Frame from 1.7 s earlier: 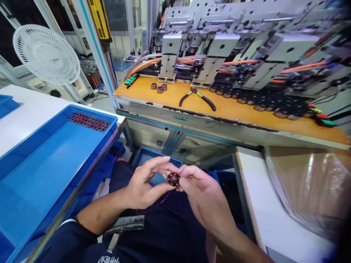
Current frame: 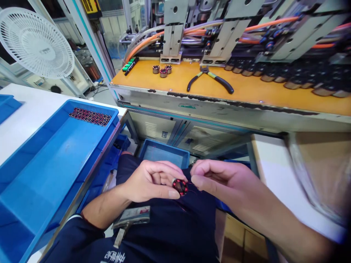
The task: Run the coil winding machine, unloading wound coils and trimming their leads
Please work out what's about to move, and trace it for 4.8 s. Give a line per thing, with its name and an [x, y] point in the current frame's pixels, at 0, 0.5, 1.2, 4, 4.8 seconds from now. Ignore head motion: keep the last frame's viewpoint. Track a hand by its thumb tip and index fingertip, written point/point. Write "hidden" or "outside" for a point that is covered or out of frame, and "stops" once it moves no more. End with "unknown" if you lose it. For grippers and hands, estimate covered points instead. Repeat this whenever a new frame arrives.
red wound stator coil: [180, 187] [180, 189] [180, 191] [191, 194] [186, 171]
left hand: [180, 202]/[186, 179] [179, 205]/[185, 178] [179, 208]/[186, 186] [182, 187]/[192, 184] [187, 186]/[181, 172]
right hand: [188, 180]/[195, 186] [187, 189]/[193, 200] [198, 197]/[191, 190] unknown

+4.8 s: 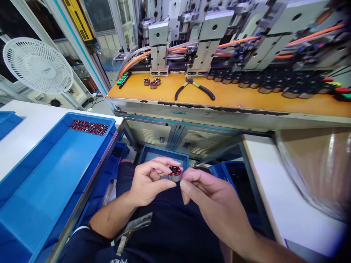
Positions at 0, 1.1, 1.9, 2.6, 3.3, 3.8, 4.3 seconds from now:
red wound stator coil: [175, 173] [174, 175] [171, 179] [149, 160] [149, 160] [150, 162] [152, 162]
green and black wire cutters: [192, 85] [192, 85] [192, 85] [186, 84] [183, 191] [172, 187] [172, 187]
left hand: [177, 187]/[170, 174] [179, 185]/[180, 168] [176, 187]/[183, 176] [151, 168]/[156, 164] [153, 164]/[155, 160] [153, 169]/[156, 163] [154, 169]/[157, 163]
right hand: [181, 179]/[185, 193] [179, 187]/[179, 177] [193, 189]/[186, 187] [175, 98]/[186, 85] [182, 209]/[177, 184] [177, 209]/[171, 179] [174, 204]/[166, 180]

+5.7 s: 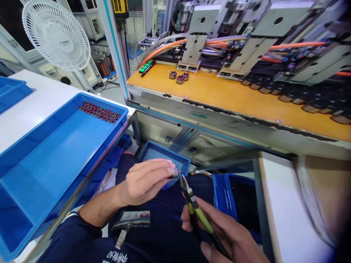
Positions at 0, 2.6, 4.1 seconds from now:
red wound stator coil: [173, 173] [110, 122] hidden
red wound stator coil: [180, 79] [180, 79] [174, 166]
green and black wire cutters: [193, 207] [220, 86] [234, 87]
left hand: [169, 179]/[176, 172] [117, 125]/[118, 120] [172, 179]/[173, 151]
right hand: [203, 236]/[191, 199] [222, 86]/[226, 86] [210, 198]/[189, 193]

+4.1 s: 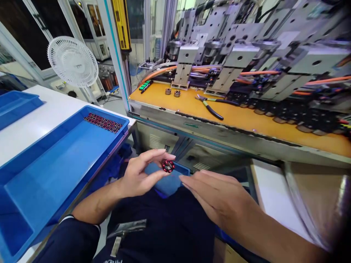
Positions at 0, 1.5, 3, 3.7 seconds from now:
red wound stator coil: [168, 166] [174, 184] [177, 195] [175, 198]
left hand: [166, 176]/[165, 150] [177, 195]/[180, 175] [178, 205]/[184, 185] [173, 218]/[181, 189]
right hand: [194, 188]/[179, 186] [181, 176]/[185, 188] [185, 186]/[188, 199] [189, 206]/[192, 214]

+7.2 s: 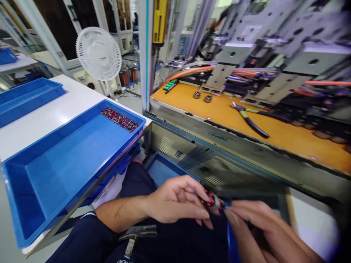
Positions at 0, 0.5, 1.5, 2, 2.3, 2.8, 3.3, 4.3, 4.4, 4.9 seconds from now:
red wound stator coil: [213, 200] [215, 208] [216, 201] [212, 197] [214, 198] [211, 200] [205, 195] [192, 178] [193, 178] [190, 178]
green and black wire cutters: [246, 115] [246, 115] [246, 115] [246, 115] [246, 115] [246, 115] [246, 115] [213, 225] [208, 222] [204, 215]
left hand: [207, 222]/[204, 201] [212, 210]/[213, 207] [210, 202]/[209, 192] [224, 213]/[224, 192] [217, 210]/[226, 197] [212, 211]/[227, 205] [204, 208]/[216, 209] [193, 186]/[200, 184] [194, 187]/[202, 186] [191, 187]/[199, 184]
right hand: [228, 214]/[224, 210] [233, 215]/[233, 220] [214, 207]/[204, 197] [214, 204]/[218, 201] [225, 215]/[229, 213] [277, 236]/[267, 218] [249, 161]/[242, 164] [212, 251]/[211, 214] [209, 254]/[209, 215] [207, 240]/[206, 204]

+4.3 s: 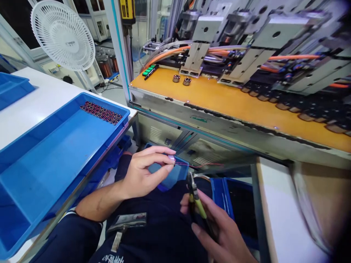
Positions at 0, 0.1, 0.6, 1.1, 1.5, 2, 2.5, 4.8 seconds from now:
red wound stator coil: [169, 160] [171, 160] [169, 160] [170, 162] [172, 168] [169, 173] [169, 173] [113, 126]
green and black wire cutters: [195, 199] [191, 197] [186, 191] [188, 187] [194, 203] [190, 200] [190, 200] hidden
left hand: [171, 168]/[176, 164] [173, 168]/[178, 166] [170, 169]/[176, 164] [170, 173]/[174, 168] [169, 179]/[168, 162] [166, 180]/[169, 168] [166, 181]/[169, 169] [115, 129]/[117, 121]
right hand: [192, 221]/[190, 190] [191, 224]/[189, 190] [188, 213]/[184, 182] [186, 201]/[181, 178] [200, 232]/[193, 195] [196, 229]/[186, 192] [192, 222]/[181, 192] unknown

